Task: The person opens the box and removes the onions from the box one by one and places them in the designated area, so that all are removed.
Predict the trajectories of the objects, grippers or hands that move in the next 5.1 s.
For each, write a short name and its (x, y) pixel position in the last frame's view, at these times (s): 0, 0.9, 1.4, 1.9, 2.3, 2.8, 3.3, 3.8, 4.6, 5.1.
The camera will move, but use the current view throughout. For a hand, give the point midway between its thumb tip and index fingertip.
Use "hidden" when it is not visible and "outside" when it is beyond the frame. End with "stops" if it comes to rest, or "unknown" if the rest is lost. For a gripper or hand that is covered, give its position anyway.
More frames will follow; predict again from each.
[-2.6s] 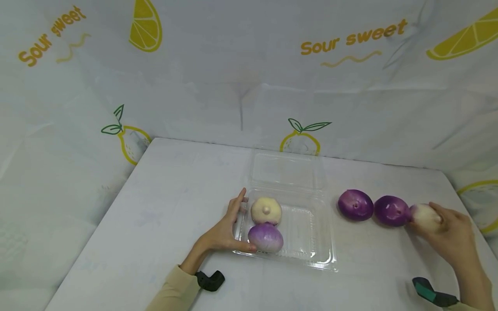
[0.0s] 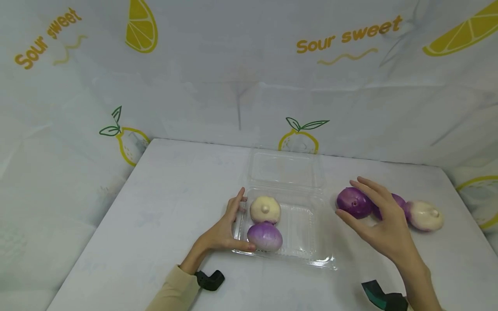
light purple onion: (265, 237) (265, 237) (264, 237) (272, 236) (286, 233) (289, 231) (290, 228) (322, 216) (356, 221) (370, 226)
right hand: (350, 202) (280, 236) (269, 241) (277, 237) (292, 229) (291, 233) (292, 228) (324, 217) (360, 223) (374, 227)

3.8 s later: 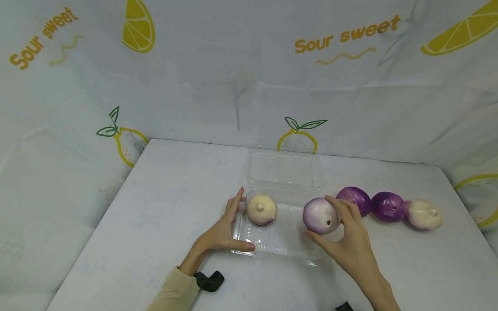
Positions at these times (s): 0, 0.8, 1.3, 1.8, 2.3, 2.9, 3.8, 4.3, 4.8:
light purple onion: (321, 216) (355, 221) (368, 225) (373, 229) stops
right hand: (323, 217) (359, 222) (373, 226) (379, 230) (379, 231) (377, 231) (337, 215) (290, 212) (269, 210)

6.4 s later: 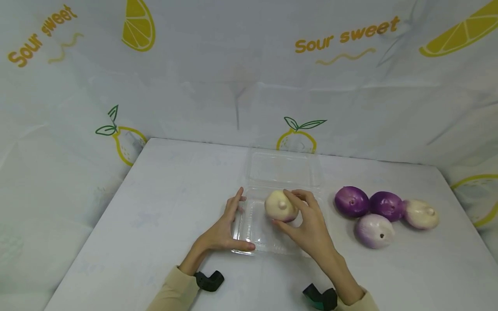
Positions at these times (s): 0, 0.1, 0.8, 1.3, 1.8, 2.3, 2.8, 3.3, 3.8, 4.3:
cream white onion: (281, 206) (286, 206) (312, 206) (347, 206) (398, 215) (417, 225) (418, 233) (414, 238) stops
right hand: (285, 209) (289, 208) (317, 209) (354, 211) (404, 217) (427, 226) (427, 232) (421, 235) stops

